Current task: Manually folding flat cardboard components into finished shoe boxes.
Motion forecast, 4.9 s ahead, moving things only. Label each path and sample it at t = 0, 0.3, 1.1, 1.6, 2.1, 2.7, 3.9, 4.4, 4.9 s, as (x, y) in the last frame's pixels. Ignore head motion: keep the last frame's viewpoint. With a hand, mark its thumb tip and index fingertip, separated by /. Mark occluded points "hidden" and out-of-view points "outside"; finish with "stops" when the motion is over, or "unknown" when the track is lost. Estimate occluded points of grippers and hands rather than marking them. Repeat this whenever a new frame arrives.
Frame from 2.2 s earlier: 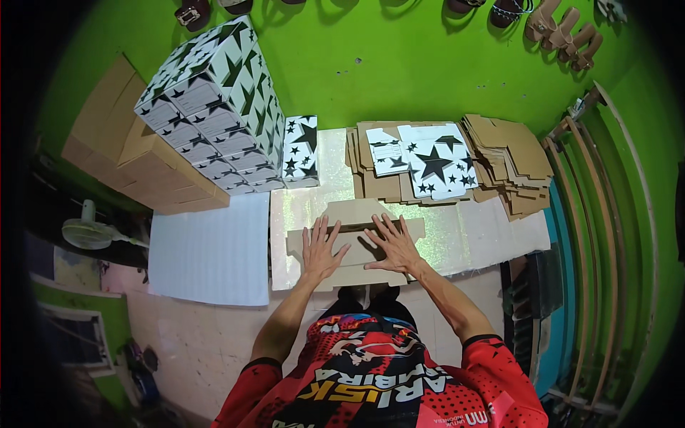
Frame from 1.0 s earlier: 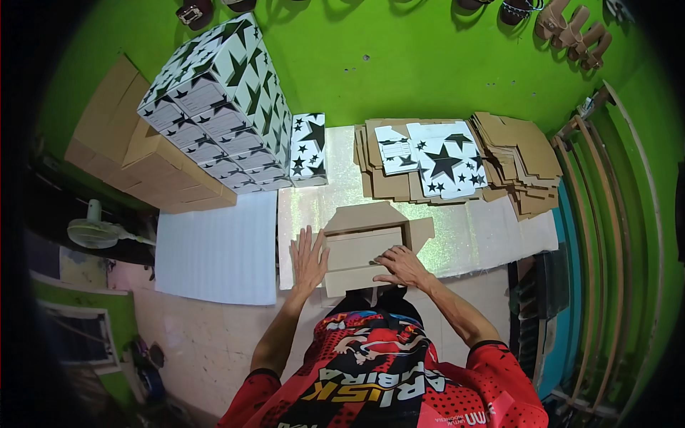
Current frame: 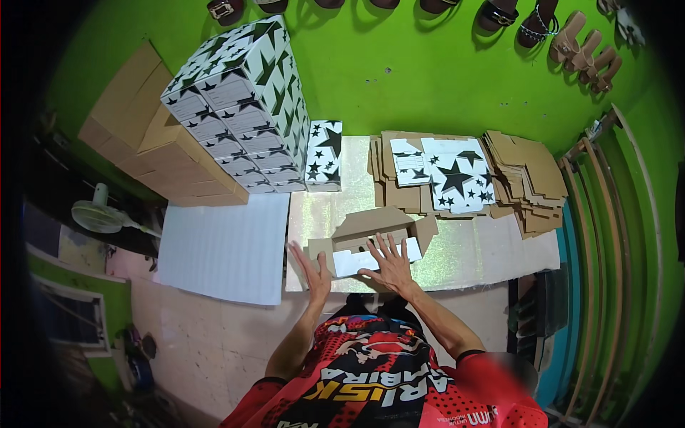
left hand: (322, 254)/(297, 241) (356, 271)/(335, 245) unknown
right hand: (360, 274)/(368, 241) (360, 276)/(364, 245) (401, 264)/(422, 239) (386, 273)/(397, 249) (387, 274)/(395, 251) (382, 277)/(392, 252) (403, 252)/(397, 239) (374, 250)/(382, 231) (354, 249)/(370, 222)

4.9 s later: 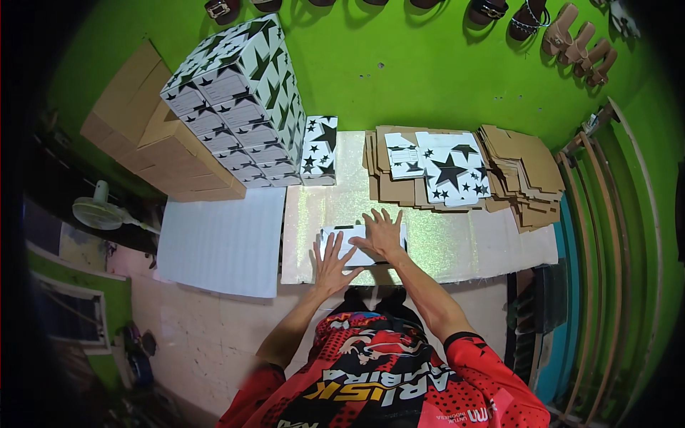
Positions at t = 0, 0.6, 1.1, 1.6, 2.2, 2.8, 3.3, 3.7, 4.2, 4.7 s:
white shoe box with black stars: (362, 245) (365, 243) (361, 245) (367, 247) (360, 247) (356, 247) (356, 221) (353, 249) (353, 248) (351, 241)
left hand: (362, 271)/(356, 246) (364, 266)/(357, 241) (352, 276)/(348, 225) (323, 228)/(315, 233) (352, 269)/(344, 219) (342, 234)/(324, 221) (315, 257)/(305, 241) (302, 264)/(303, 251) (311, 253)/(303, 241) (319, 255)/(312, 232)
right hand: (350, 241)/(367, 214) (356, 240)/(363, 217) (371, 276)/(365, 230) (392, 224)/(409, 220) (372, 272)/(374, 227) (376, 236)/(394, 216) (396, 252)/(407, 233) (403, 250)/(405, 242) (395, 250)/(400, 240) (384, 237)/(388, 218)

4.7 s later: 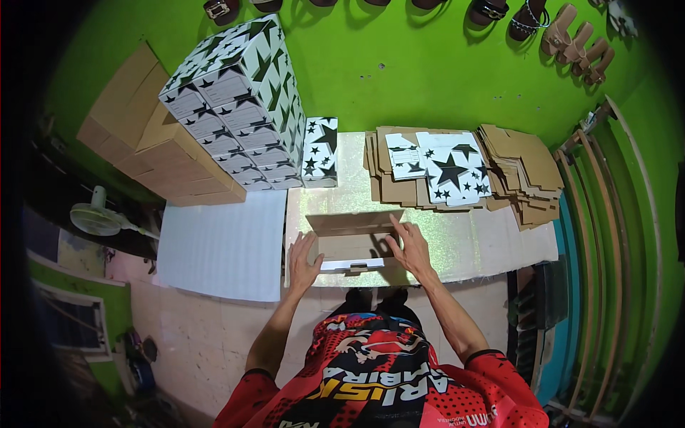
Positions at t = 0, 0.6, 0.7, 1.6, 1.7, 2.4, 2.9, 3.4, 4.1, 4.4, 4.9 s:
left hand: (323, 257)/(314, 235) (310, 254)/(309, 241) (309, 255)/(308, 242) (320, 279)/(323, 267) (323, 278)/(323, 262) (319, 263)/(303, 223) (321, 263)/(318, 229) (343, 278)/(346, 248) (346, 270)/(348, 248) stops
right hand: (388, 238)/(392, 219) (390, 228)/(395, 214) (394, 229)/(399, 216) (395, 277)/(395, 265) (393, 277)/(394, 262) (399, 238)/(400, 224) (404, 234)/(400, 227) (374, 279)/(373, 250) (378, 268)/(374, 244) (378, 266)/(374, 246) (377, 273)/(371, 250)

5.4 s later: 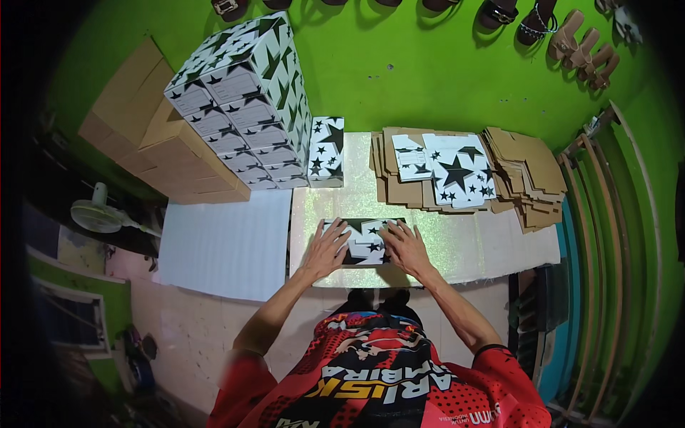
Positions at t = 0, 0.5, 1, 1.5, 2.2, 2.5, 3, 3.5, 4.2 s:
white shoe box with black stars: (364, 241) (363, 235) (364, 235) (364, 240) (355, 237) (358, 234) (348, 173) (325, 143) (322, 136)
left hand: (345, 247)/(352, 230) (359, 238)/(358, 227) (359, 238)/(358, 230) (360, 248)/(362, 236) (363, 288)/(360, 255) (355, 281)/(358, 259) (339, 230)/(346, 210) (325, 187)/(326, 161) (321, 173)/(323, 152)
right hand: (387, 247)/(380, 228) (370, 238)/(370, 224) (371, 238)/(373, 228) (369, 245)/(375, 228) (375, 279)/(364, 256) (375, 276)/(361, 260) (365, 228)/(351, 209) (338, 188)/(329, 162) (338, 175)/(326, 155)

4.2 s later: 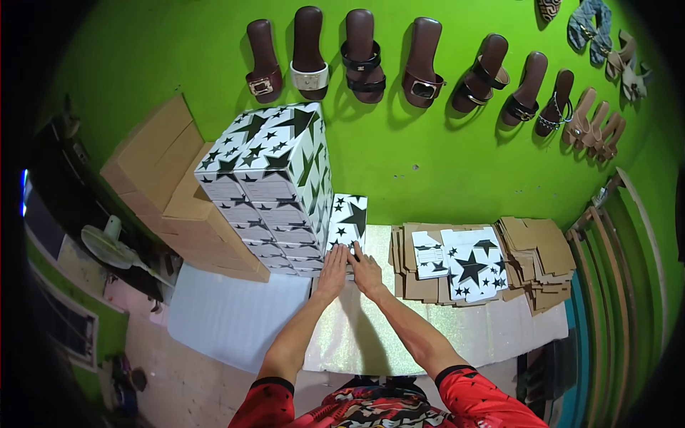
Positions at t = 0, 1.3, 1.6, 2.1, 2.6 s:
flat star-printed cardboard box blank: (461, 263) (461, 263) (460, 264) (465, 265) (445, 272)
left hand: (343, 266)/(346, 246) (443, 300)/(447, 276) (443, 305)/(446, 280) (443, 304)/(447, 279) (406, 309)/(393, 288)
right hand: (359, 268)/(348, 248) (456, 270)/(457, 256) (456, 272)/(451, 238) (473, 250)/(467, 242) (441, 286)/(432, 277)

